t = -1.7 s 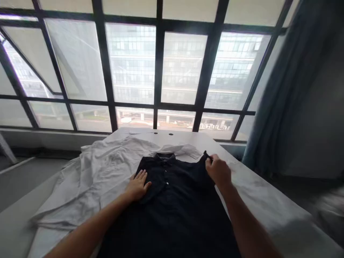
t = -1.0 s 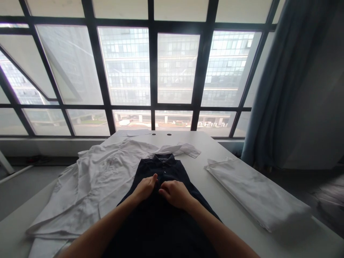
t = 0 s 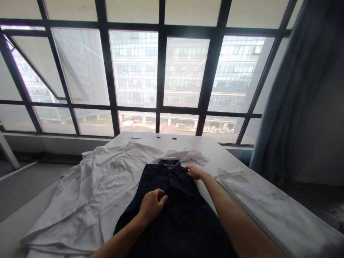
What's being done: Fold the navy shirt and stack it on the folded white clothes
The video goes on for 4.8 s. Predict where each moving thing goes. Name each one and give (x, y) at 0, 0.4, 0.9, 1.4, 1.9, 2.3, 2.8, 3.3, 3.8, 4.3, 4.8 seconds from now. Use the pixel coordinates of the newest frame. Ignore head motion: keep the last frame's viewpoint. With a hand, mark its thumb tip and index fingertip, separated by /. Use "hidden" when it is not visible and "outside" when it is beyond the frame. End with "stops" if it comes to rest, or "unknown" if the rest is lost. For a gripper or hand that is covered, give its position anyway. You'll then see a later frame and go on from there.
navy button-up shirt: (169, 216) (169, 214) (169, 230) (170, 224) (167, 211) (164, 205) (166, 224) (171, 238) (188, 244) (192, 245) (192, 246)
left hand: (166, 196)/(165, 194) (165, 194)/(163, 199) (154, 194)/(154, 183) (149, 168)/(148, 171) (144, 153)/(142, 154) (152, 163)/(148, 157) (133, 203)/(127, 188) (121, 252)/(109, 250) (167, 253)/(163, 249) (184, 255)/(179, 250) outside
right hand: (188, 173)/(185, 171) (191, 170)/(188, 168) (181, 187)/(183, 178) (189, 172)/(190, 171) (189, 155)/(188, 155) (179, 169)/(180, 163) (199, 203)/(199, 192) (227, 242)/(222, 224) (232, 247)/(220, 232) outside/(223, 241) outside/(232, 242)

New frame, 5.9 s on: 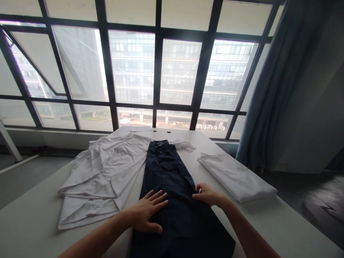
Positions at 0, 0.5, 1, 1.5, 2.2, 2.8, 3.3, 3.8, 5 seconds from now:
navy button-up shirt: (172, 192) (164, 193) (161, 193) (162, 193) (163, 185) (165, 186) (164, 183) (166, 180) (167, 179)
left hand: (160, 236)/(171, 202) (159, 209)/(163, 200) (153, 235)/(163, 209) (147, 255)/outside (158, 179)/(160, 172) (157, 183)/(161, 178) (163, 170)/(162, 171) (177, 161)/(175, 162) (175, 150)/(173, 152)
right hand: (193, 197)/(195, 193) (173, 192)/(171, 185) (162, 199)/(163, 193) (167, 208)/(164, 195) (155, 218)/(151, 197) (162, 232)/(155, 217) (158, 211)/(158, 203) (156, 216)/(158, 204) (149, 214)/(152, 208)

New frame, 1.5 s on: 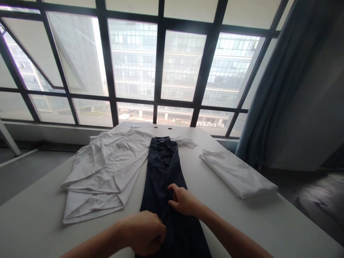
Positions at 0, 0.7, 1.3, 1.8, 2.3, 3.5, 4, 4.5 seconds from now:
navy button-up shirt: (166, 190) (167, 181) (169, 182) (167, 179) (169, 177) (169, 175) (167, 178) (167, 183)
left hand: (153, 250)/(157, 253) (161, 176)/(163, 169) (161, 179)/(163, 174) (166, 167)/(165, 167) (179, 158)/(177, 159) (177, 147)/(175, 149) (170, 156)/(171, 156) (162, 165)/(161, 164)
right hand: (171, 204)/(168, 191) (160, 214)/(155, 193) (167, 227)/(160, 213) (162, 207)/(162, 199) (160, 212)/(162, 200) (153, 209)/(155, 203) (165, 202)/(164, 197) (167, 215)/(162, 198)

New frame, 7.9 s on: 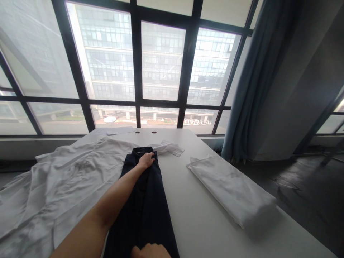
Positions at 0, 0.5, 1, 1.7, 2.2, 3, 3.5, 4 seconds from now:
navy button-up shirt: (144, 204) (144, 205) (142, 213) (139, 244) (131, 228) (138, 214) (135, 221) (134, 217)
left hand: (155, 159)/(154, 155) (162, 163)/(162, 159) (149, 181)/(153, 171) outside (111, 215)/(110, 222) (121, 181)/(117, 185) (104, 251)/(104, 216) (131, 257)/(137, 223)

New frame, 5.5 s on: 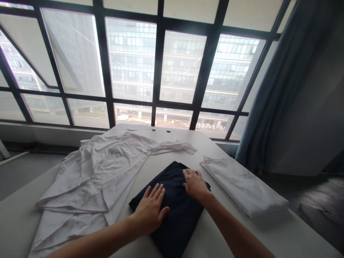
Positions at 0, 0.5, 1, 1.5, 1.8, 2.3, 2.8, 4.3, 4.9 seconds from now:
navy button-up shirt: (172, 202) (171, 198) (175, 206) (172, 215) (176, 225) (199, 201) (239, 177) (251, 182) (249, 188)
left hand: (169, 209)/(167, 190) (168, 221)/(163, 195) (158, 208)/(151, 189) (149, 201)/(146, 203) (156, 221)/(147, 242) (151, 211)/(148, 215) (152, 205)/(149, 211) (152, 207)/(149, 212) (138, 192)/(136, 190)
right hand: (184, 185)/(181, 173) (172, 176)/(170, 166) (179, 204)/(175, 186) (195, 193)/(203, 204) (190, 192)/(192, 194) (208, 171)/(206, 165) (245, 153)/(243, 148) (213, 157)/(215, 156) (189, 181)/(187, 176)

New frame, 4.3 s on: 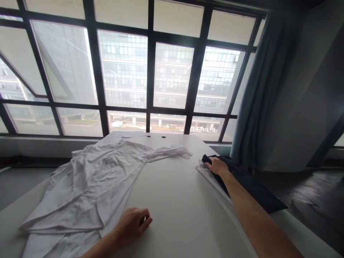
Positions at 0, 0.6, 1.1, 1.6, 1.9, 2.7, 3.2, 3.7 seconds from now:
white shirt: (101, 175) (101, 175) (101, 176) (102, 175) (111, 186) (139, 194) (147, 207) (147, 208)
left hand: (150, 218)/(147, 224) (135, 204)/(133, 201) (121, 195)/(116, 194) (124, 177)/(121, 186) (162, 217)/(150, 224) (117, 198)/(120, 183) (138, 206)/(139, 188) (140, 205)/(139, 188)
right hand: (207, 161)/(209, 160) (186, 187)/(183, 182) (185, 190)/(183, 186) (185, 190)/(182, 186) (186, 190)/(183, 185) (180, 158)/(179, 156) (221, 167)/(219, 160) (234, 149)/(253, 146)

